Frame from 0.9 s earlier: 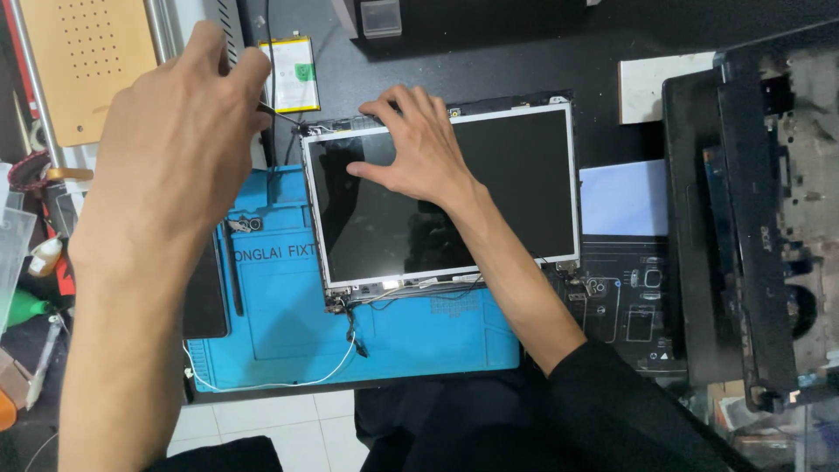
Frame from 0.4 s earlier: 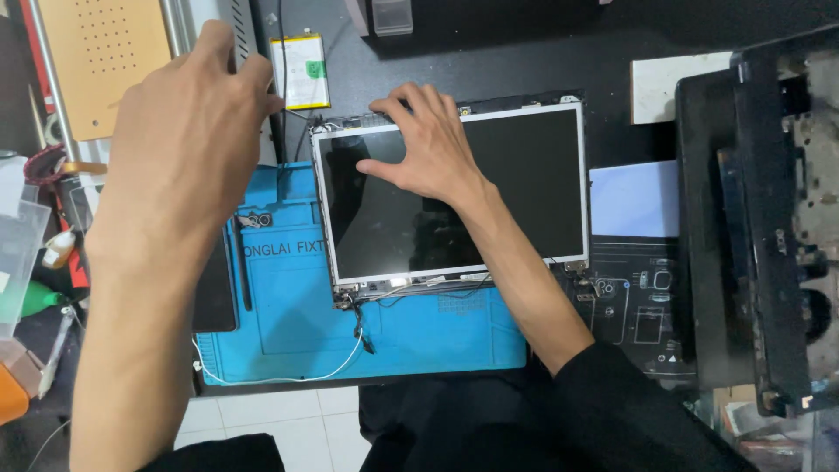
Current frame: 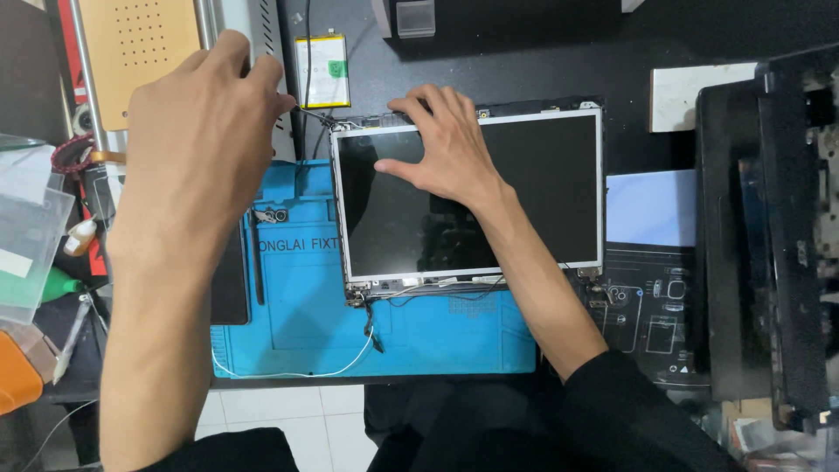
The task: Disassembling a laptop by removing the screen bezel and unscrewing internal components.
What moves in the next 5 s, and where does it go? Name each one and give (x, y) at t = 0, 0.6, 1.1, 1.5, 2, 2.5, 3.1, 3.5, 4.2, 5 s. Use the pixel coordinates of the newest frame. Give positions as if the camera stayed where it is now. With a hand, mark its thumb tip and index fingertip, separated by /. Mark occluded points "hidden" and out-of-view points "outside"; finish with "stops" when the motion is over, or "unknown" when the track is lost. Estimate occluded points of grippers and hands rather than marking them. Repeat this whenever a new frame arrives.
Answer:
black-handled screwdriver: (299, 109) (326, 178) (406, 215) (444, 230) (399, 209) (299, 230) (313, 233) stops
metal hinge bracket: (603, 203) (603, 203) (603, 203) (603, 203) (603, 203) (603, 203) (603, 203) (603, 203) (631, 201) (631, 191)
left hand: (283, 100)/(259, 87) (283, 189)/(273, 187) (358, 217)/(354, 210) (404, 230)/(398, 223) (360, 232)/(353, 230) (285, 267)/(281, 273) (335, 266)/(316, 256) (358, 273)/(350, 269) (369, 272)/(360, 267) (367, 272)/(359, 268)
right hand: (384, 169)/(395, 108) (399, 164)/(390, 146) (493, 204)/(463, 159) (499, 216)/(481, 170) (527, 224)/(558, 154) (589, 213)/(628, 162) (602, 246)/(624, 203) (608, 264)/(631, 220) (611, 276)/(623, 235) (611, 276)/(618, 238)

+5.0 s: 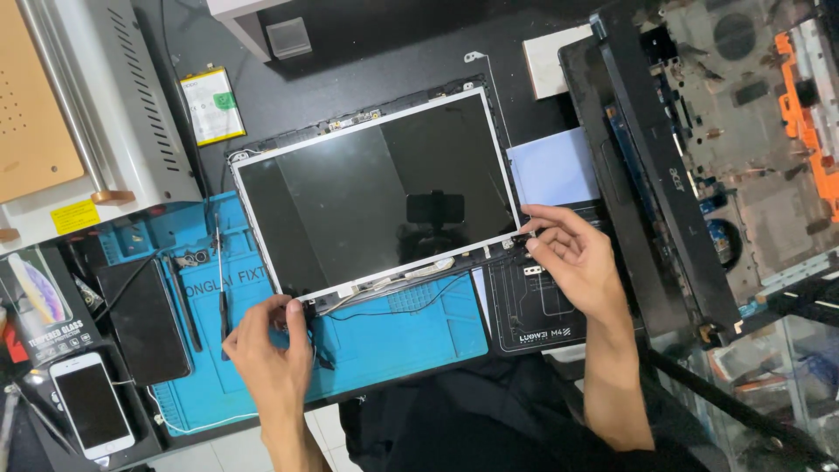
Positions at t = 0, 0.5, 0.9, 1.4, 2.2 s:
metal hinge bracket: (510, 164) (495, 167) (483, 171) (487, 178) (537, 204)
metal hinge bracket: (256, 241) (256, 244) (241, 267) (288, 237) (483, 199)
left hand: (297, 304)/(289, 303) (288, 314)/(279, 320) (245, 332)/(236, 331) (303, 323)/(290, 322) (480, 336)/(473, 321)
right hand: (531, 246)/(528, 209) (518, 241)/(516, 206) (517, 242)/(514, 207) (512, 249)/(511, 217) (481, 278)/(474, 277)

